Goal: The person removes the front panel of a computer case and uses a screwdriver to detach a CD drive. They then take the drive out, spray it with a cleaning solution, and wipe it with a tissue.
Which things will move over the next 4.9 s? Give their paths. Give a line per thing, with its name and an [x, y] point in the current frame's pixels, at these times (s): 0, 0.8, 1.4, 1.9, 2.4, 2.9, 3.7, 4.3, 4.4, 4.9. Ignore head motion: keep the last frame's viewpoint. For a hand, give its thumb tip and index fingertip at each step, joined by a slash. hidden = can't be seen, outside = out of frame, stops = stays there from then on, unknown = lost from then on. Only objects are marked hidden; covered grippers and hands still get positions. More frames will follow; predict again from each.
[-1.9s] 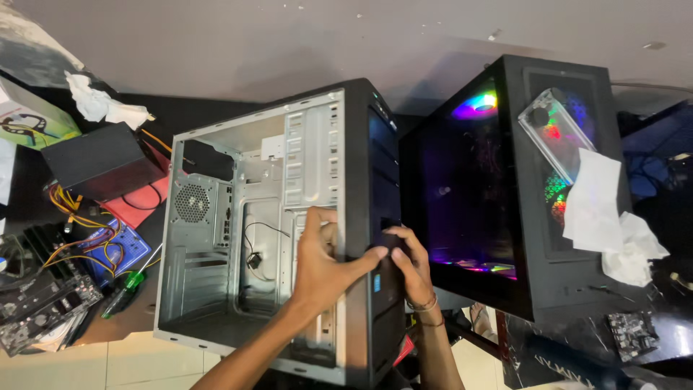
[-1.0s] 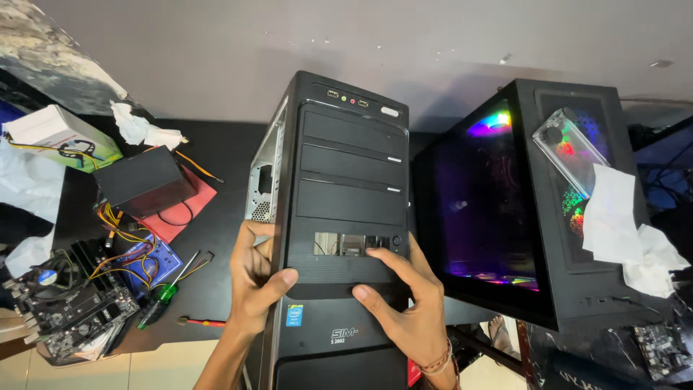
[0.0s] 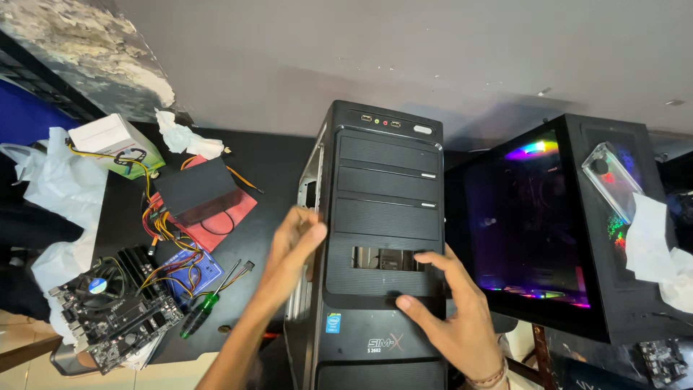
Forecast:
black computer case with open side: [371, 249] [366, 239] [370, 238] [379, 248] [383, 247] [381, 244] [376, 234] stops
left hand: [321, 233]/[317, 237] [323, 150]/[325, 153] [316, 164]/[328, 145] [331, 172]/[337, 178] [373, 177]/[373, 147] [376, 166]/[378, 150] [376, 155]/[375, 145] [376, 155]/[376, 149] [379, 156]/[379, 147] [377, 154]/[379, 142]
right hand: [404, 305]/[418, 265] [383, 215]/[392, 204] [376, 199]/[383, 163] [392, 206]/[398, 171] [405, 180]/[408, 150] [415, 158]/[412, 151] [421, 153]/[418, 156] [424, 151]/[419, 159] [424, 149]/[419, 155] [424, 141]/[417, 149]

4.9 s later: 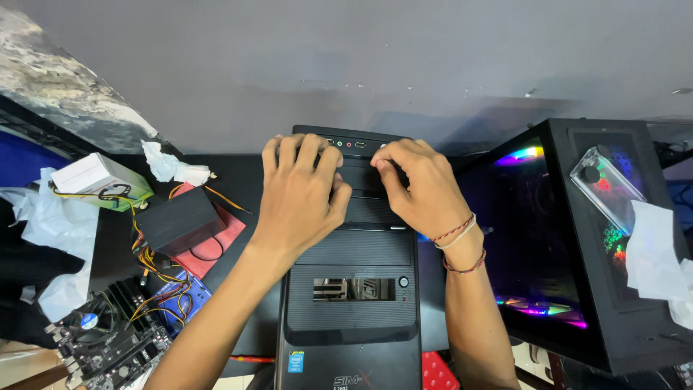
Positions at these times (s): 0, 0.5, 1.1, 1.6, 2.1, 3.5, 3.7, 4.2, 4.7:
black computer case with open side: [350, 260] [348, 260] [348, 261] [346, 260] [344, 260] [363, 254] stops
left hand: [335, 185]/[337, 172] [333, 183]/[335, 174] [337, 185]/[339, 170] [333, 185]/[337, 169] [327, 185]/[332, 170] [297, 245]/[293, 253] [240, 294]/[246, 308] [117, 369]/[122, 372] [120, 348]/[112, 346]
right hand: [383, 169]/[376, 178] [381, 166]/[377, 174] [384, 163]/[378, 171] [381, 165]/[376, 175] [371, 162]/[368, 173] [321, 230]/[326, 237] [284, 284]/[286, 292] [201, 330]/[213, 327] [179, 287]/[187, 286]

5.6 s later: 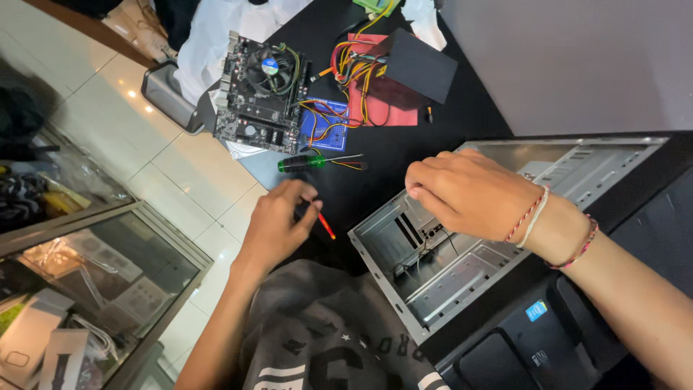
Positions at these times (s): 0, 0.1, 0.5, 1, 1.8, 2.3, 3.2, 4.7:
black computer case with open side: [531, 271] [531, 271] [531, 271] [531, 271] [531, 271] [531, 271] [531, 271] [533, 255]
green and black screwdriver: [310, 163] [310, 163] [310, 163] [327, 147] [322, 165] [317, 156] [381, 170] outside
black power supply with coloured cables: [417, 69] [417, 69] [417, 69] [404, 75] [413, 88] stops
left hand: [320, 212]/[316, 202] [319, 216]/[314, 206] [320, 175]/[317, 170] [338, 136]/[336, 133] [308, 169]/[313, 159] [310, 170]/[318, 157] [385, 189]/[385, 164] outside
right hand: [419, 201]/[419, 202] [414, 196]/[414, 197] [409, 144]/[410, 138] [411, 124]/[424, 57] [378, 168]/[362, 150] [394, 183]/[373, 165] [422, 214]/[429, 177] outside

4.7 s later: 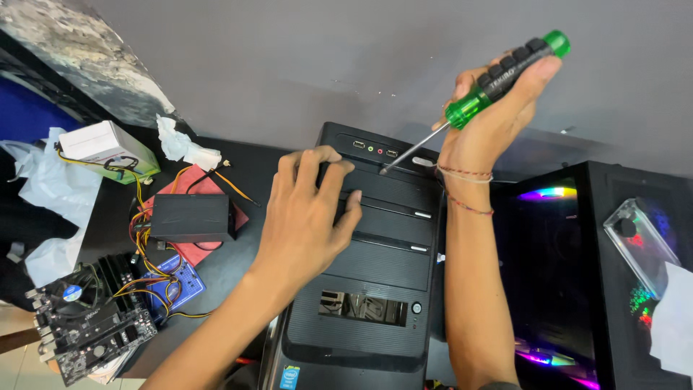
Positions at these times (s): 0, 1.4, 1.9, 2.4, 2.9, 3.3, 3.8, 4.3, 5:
black computer case with open side: [363, 265] [349, 261] [348, 260] [346, 260] [342, 258] stops
green and black screwdriver: [482, 95] [463, 75] [470, 77] [473, 81] [480, 90] [491, 95] [490, 96] [489, 99] [484, 102]
left hand: [354, 197]/[349, 175] [343, 176]/[340, 158] [340, 176]/[344, 163] [345, 174]/[347, 170] [350, 176]/[351, 171] [351, 174]/[352, 167] [344, 175]/[358, 160] [334, 173]/[354, 158] [342, 174]/[359, 160]
right hand: [557, 76]/[490, 73] [541, 51]/[472, 54] [550, 55]/[477, 55] [551, 58]/[480, 59] [558, 71]/[488, 68] [570, 79]/[497, 75] [571, 82]/[498, 77] [567, 84]/[496, 81] [560, 88]/[490, 82]

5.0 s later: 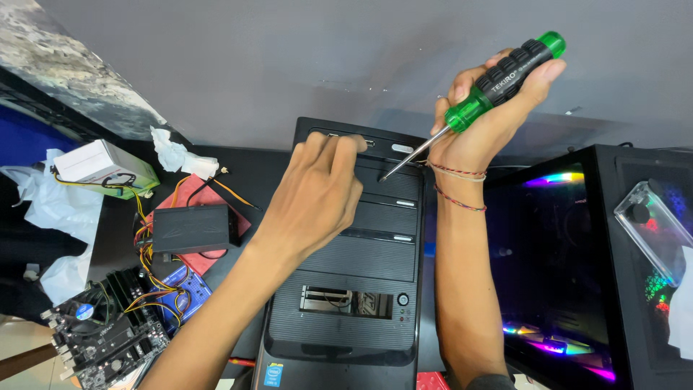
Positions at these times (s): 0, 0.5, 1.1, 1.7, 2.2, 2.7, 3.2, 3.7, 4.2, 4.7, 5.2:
black computer case with open side: [344, 262] [345, 262] [347, 323] [347, 323] [347, 323] [347, 323] [347, 323] [347, 323] [347, 323] [333, 247] [349, 255]
green and black screwdriver: [480, 101] [513, 124] [458, 278] [424, 306] [408, 319] [412, 310] [438, 333] hidden hidden hidden hidden
left hand: [337, 181]/[353, 166] [394, 215]/[394, 198] [479, 222]/[471, 220] [480, 262]/[468, 259] [462, 289]/[449, 276] [414, 319]/[408, 306] [477, 358]/[471, 335] outside/[488, 346] [310, 187]/[282, 152] [303, 180]/[298, 161] [300, 185]/[304, 184]
right hand: [563, 79]/[487, 74] [600, 110]/[527, 96] [447, 311]/[457, 274] [430, 323]/[439, 314] [423, 336]/[422, 321] [397, 327]/[401, 316] [459, 324]/[453, 330] [472, 311]/[463, 315] [401, 201]/[407, 189] [374, 180]/[385, 135] [413, 190]/[434, 159]

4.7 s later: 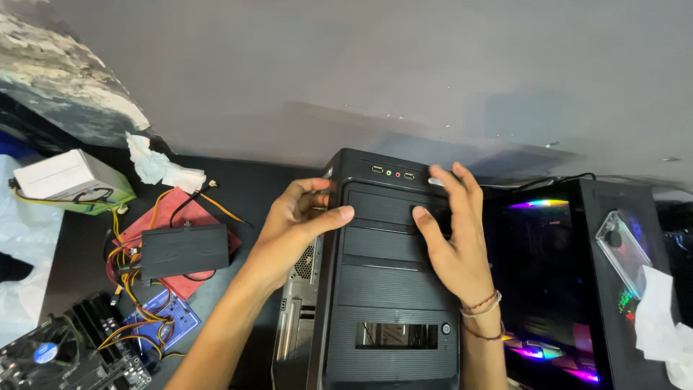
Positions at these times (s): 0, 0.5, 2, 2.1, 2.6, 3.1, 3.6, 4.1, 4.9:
black computer case with open side: [379, 282] [380, 285] [385, 296] [386, 294] [385, 294] [388, 296] [389, 294] [387, 293] [420, 311]
left hand: [352, 216]/[332, 191] [334, 216]/[329, 212] [327, 226]/[377, 229] [330, 228]/[378, 232] [327, 228]/[357, 235] [325, 241]/[345, 248] [329, 254]/[341, 259] [350, 271]/[355, 277] [406, 267]/[412, 242]
right hand: [420, 217]/[432, 174] [445, 223]/[457, 193] [466, 232]/[470, 204] [466, 230]/[470, 202] [461, 231]/[466, 202] [460, 232]/[465, 201] [483, 226]/[465, 195] [478, 247]/[462, 251] [483, 261]/[469, 260]

